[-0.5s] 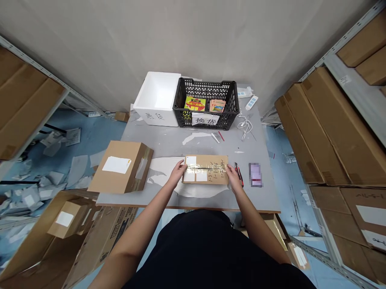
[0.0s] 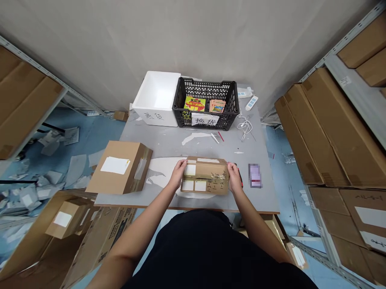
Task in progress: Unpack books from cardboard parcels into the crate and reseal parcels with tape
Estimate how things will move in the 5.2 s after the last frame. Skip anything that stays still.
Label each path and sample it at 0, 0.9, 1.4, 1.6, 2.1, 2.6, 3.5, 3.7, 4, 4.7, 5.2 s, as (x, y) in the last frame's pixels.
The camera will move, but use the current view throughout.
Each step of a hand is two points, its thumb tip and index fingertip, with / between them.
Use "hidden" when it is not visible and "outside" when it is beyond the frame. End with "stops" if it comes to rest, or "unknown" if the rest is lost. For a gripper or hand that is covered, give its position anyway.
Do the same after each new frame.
red and black utility knife: (239, 175) (239, 175) (239, 175) (239, 175) (240, 173) (240, 173) (206, 174) (198, 177) stops
left hand: (186, 162)/(188, 162) (184, 170)/(182, 167) (182, 163)/(183, 160) (186, 177)/(184, 171) (187, 181)/(184, 175) (189, 182)/(184, 179) (186, 184)/(185, 180) stops
right hand: (229, 166)/(227, 166) (225, 177)/(226, 171) unknown

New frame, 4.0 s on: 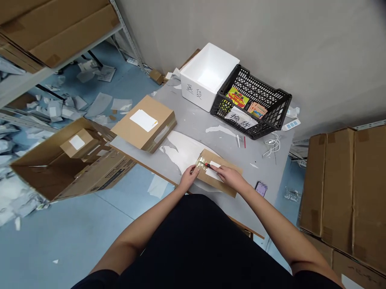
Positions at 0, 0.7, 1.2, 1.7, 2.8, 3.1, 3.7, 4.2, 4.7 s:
red and black utility knife: (214, 169) (213, 168) (214, 169) (215, 170) (228, 176) (232, 179) (249, 190) (254, 196) (258, 199)
left hand: (199, 169)/(198, 166) (199, 169)/(198, 166) (198, 169)/(198, 166) (198, 170)/(198, 166) (199, 170)/(197, 165) (199, 170)/(197, 165) (199, 170)/(197, 166) (200, 170)/(198, 166) (215, 182)/(218, 165)
right hand: (218, 174)/(210, 167) (218, 173)/(210, 166) (220, 174)/(210, 167) (221, 175)/(212, 168) (235, 183)/(225, 175) (240, 186)/(230, 178) (259, 196)/(247, 188) (264, 204)/(253, 194) (260, 207)/(258, 197)

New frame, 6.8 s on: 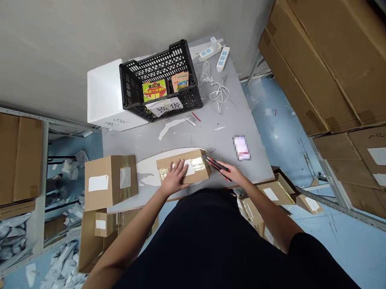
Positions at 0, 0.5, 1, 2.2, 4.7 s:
small taped cardboard parcel: (183, 169) (183, 169) (183, 169) hidden (175, 172)
red and black utility knife: (217, 167) (217, 170) (218, 172) (215, 167) (174, 140)
right hand: (220, 171)/(216, 160) (220, 176)/(217, 163) (221, 179)/(217, 167) (217, 172)/(215, 161) (177, 147)/(180, 145)

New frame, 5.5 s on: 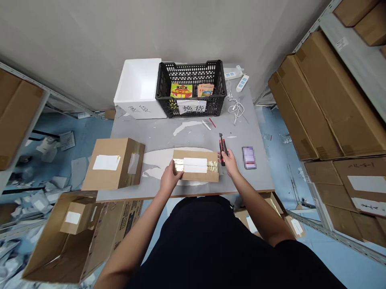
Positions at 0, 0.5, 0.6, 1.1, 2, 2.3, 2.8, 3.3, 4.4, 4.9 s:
red and black utility knife: (223, 148) (229, 154) (228, 159) (231, 163) (233, 165) (233, 170) (235, 163) (233, 167) (229, 163) (232, 166)
left hand: (183, 171)/(173, 160) (196, 179)/(193, 162) (200, 180)/(198, 162) (202, 182)/(201, 165) stops
right hand: (222, 151)/(222, 151) (228, 157)/(227, 155) (229, 162)/(227, 158) (232, 168)/(229, 159) (235, 171)/(230, 161) (236, 176)/(231, 167) (237, 169)/(233, 160) (235, 172)/(230, 163) (232, 168)/(228, 160) (235, 171)/(229, 162)

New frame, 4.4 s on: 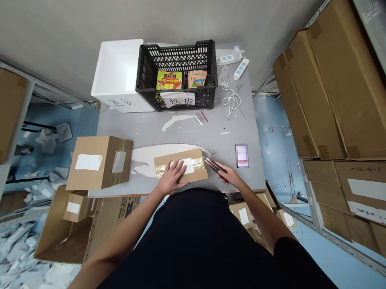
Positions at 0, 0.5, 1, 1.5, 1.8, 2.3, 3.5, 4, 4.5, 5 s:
small taped cardboard parcel: (181, 167) (181, 168) (181, 168) (181, 167) (181, 166) (181, 167) (181, 164) (177, 157) (177, 160) (180, 166)
red and black utility knife: (215, 167) (217, 170) (218, 176) (219, 184) (227, 171) (218, 161) (197, 170) (197, 170) (197, 170) (212, 165)
right hand: (218, 171)/(216, 161) (221, 175)/(217, 163) (220, 180)/(217, 169) (221, 188)/(219, 176) (227, 177)/(229, 167) (220, 165)/(224, 159) (206, 152)/(201, 151) (197, 145)/(198, 141) (202, 160)/(203, 159) (219, 167)/(223, 160)

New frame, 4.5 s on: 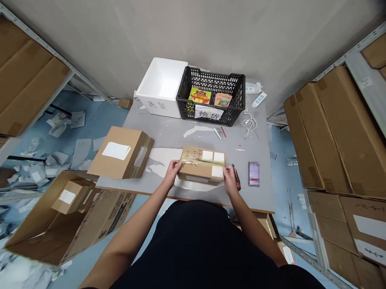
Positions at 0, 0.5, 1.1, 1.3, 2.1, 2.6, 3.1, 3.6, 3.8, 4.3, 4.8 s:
red and black utility knife: (236, 177) (236, 174) (233, 168) (222, 169) (170, 170) (175, 170) (195, 172) (219, 175) (227, 178) (238, 181) (238, 183)
left hand: (180, 162)/(180, 162) (182, 173)/(180, 168) (182, 174)/(180, 170) (180, 174)/(180, 170) (180, 174)/(179, 170) (180, 174)/(179, 170) (180, 174)/(179, 170) (180, 174)/(179, 170) (180, 173)/(179, 170) (186, 175)/(180, 164) (204, 173)/(205, 162)
right hand: (226, 169)/(224, 168) (234, 179)/(238, 174) (233, 176)/(237, 170) unknown

